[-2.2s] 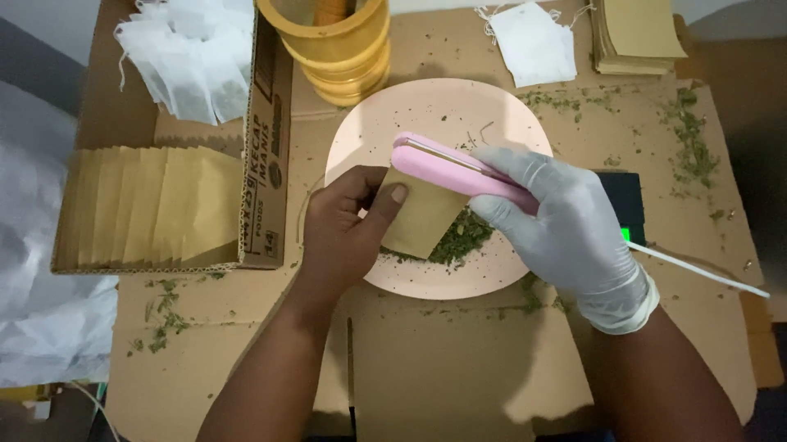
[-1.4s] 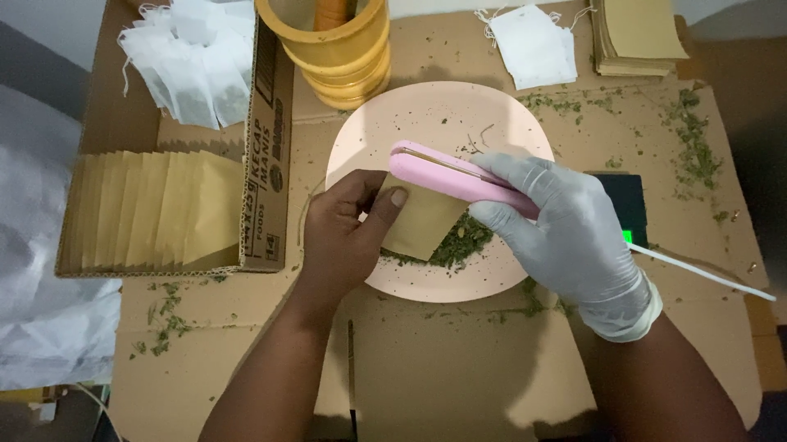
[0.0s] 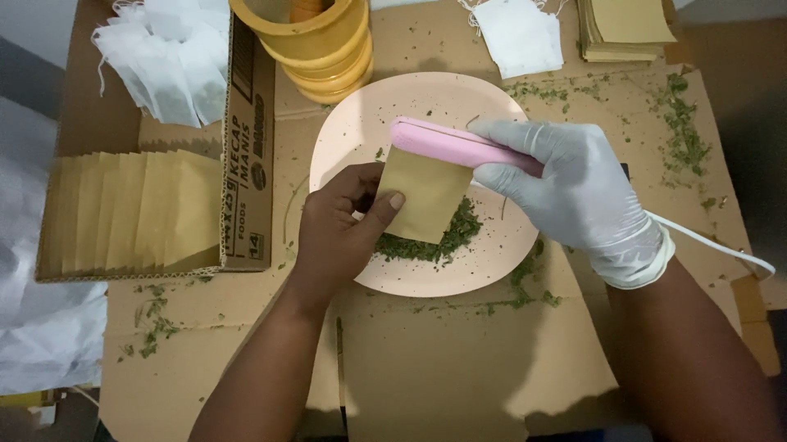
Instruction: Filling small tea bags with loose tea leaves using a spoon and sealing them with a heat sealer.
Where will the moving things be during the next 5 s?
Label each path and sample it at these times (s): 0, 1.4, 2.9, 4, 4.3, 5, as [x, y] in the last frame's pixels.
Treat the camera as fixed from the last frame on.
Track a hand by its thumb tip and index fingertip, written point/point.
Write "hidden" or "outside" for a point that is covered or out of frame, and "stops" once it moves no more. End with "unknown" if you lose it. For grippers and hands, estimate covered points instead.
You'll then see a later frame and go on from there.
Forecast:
pink heat sealer: [507, 156] [537, 137] stops
brown paper pouch: [425, 190] [450, 165] stops
left hand: [398, 195]/[396, 174] [400, 199]/[402, 187] stops
right hand: [479, 175]/[471, 132] [513, 150]/[511, 107] [513, 150]/[507, 106] stops

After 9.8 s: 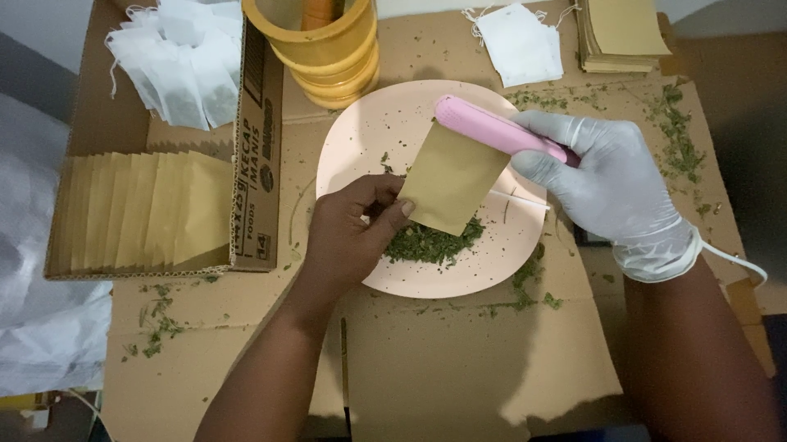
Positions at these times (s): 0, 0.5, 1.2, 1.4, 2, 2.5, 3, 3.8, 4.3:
pink heat sealer: [539, 145] [539, 144] [539, 145] [538, 144] [537, 147] [651, 94] [659, 121] [652, 131] [652, 131]
brown paper pouch: [454, 173] [454, 172] [454, 173] [454, 173] [449, 174] [426, 147] [423, 145] [410, 134] [425, 161]
left hand: [408, 204]/[409, 193] [409, 204]/[412, 193] [409, 204]/[411, 191] [408, 204]/[410, 190] [407, 204]/[409, 191] [390, 188]/[383, 178] [392, 187]/[384, 183] [392, 190]/[384, 177] [377, 181]/[365, 156]
right hand: [516, 157]/[509, 117] [517, 155]/[509, 114] [517, 156]/[509, 115] [516, 156]/[512, 114] [511, 159]/[506, 115] [637, 117]/[644, 91] [643, 135]/[658, 111] [512, 139]/[503, 105] [476, 177]/[473, 139]

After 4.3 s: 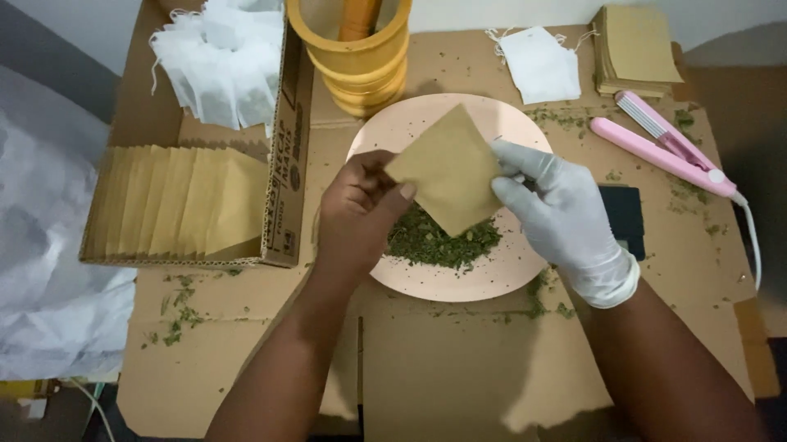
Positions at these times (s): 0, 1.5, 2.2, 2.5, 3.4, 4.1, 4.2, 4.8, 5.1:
brown paper pouch: [450, 169] [309, 152] [189, 188] [222, 191] hidden hidden hidden [262, 199] [262, 199]
left hand: [405, 186]/[394, 162] [263, 185]/[254, 169] [166, 226]/[167, 227] [207, 230]/[202, 197] [256, 203]/[269, 141] [258, 189]/[263, 154] [251, 189]/[264, 156] [155, 76]/[167, 49] [172, 69]/[210, 58]
right hand: [498, 187]/[497, 152] [493, 167]/[494, 133] [489, 174]/[489, 134] [491, 174]/[490, 138] [492, 169]/[492, 136] [495, 169]/[495, 135] [495, 167]/[496, 134] [503, 169]/[504, 134] [505, 177]/[504, 137]

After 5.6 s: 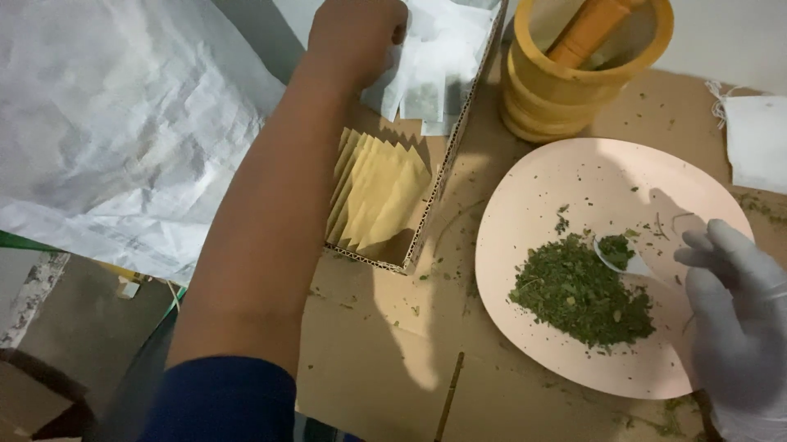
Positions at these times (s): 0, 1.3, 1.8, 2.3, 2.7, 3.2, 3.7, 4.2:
white drawstring tea bag: hidden [499, 62] [652, 288] [651, 272] [638, 274] [640, 282] [640, 287] [639, 281]
left hand: [369, 47]/[387, 48] [487, 56]/outside [662, 283]/[683, 232] [655, 301]/[648, 222] [617, 253]/[614, 242] [621, 254]/[617, 262] [631, 265]/[640, 266] [637, 291]/[632, 257]
right hand: [705, 275]/[718, 227] [731, 273]/[743, 231] [670, 296]/[737, 248] [681, 286]/[742, 243] [669, 284]/[708, 252] [668, 282]/[707, 258] [659, 283]/[679, 274] [678, 278]/[696, 271]

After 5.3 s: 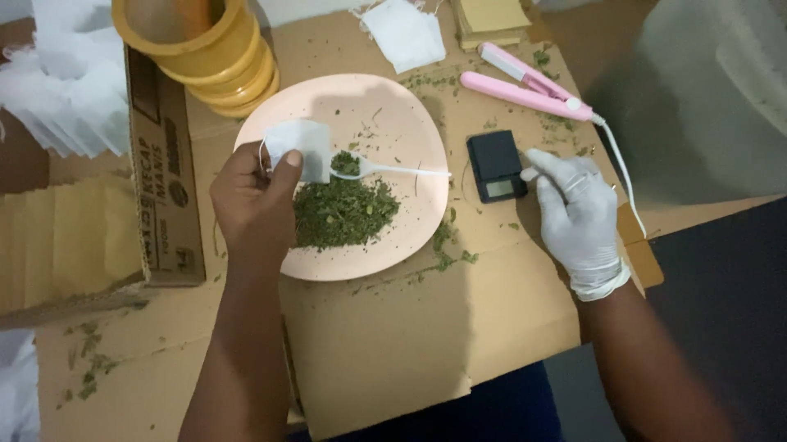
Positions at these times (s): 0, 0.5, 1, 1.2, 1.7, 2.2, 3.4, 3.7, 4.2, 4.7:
white drawstring tea bag: [299, 151] [297, 148] [297, 151] [297, 152] [297, 152] [301, 152] [306, 154] [311, 147] [321, 141] [318, 144]
left hand: [279, 152]/[286, 158] [280, 153]/[287, 155] [278, 156]/[284, 158] [281, 152]/[289, 156] [276, 152]/[284, 153] [285, 151]/[289, 153] [303, 148]/[300, 164] [316, 149]/[307, 153] [335, 160]/[318, 134] [332, 156]/[317, 136]
right hand: [539, 175]/[528, 153] [534, 178]/[522, 154] [557, 169]/[548, 141] [561, 167]/[555, 134] [541, 174]/[550, 135] [484, 200]/[511, 131] [333, 165]/[338, 132] [344, 155]/[346, 131] [345, 154]/[350, 118] [346, 154]/[352, 115]

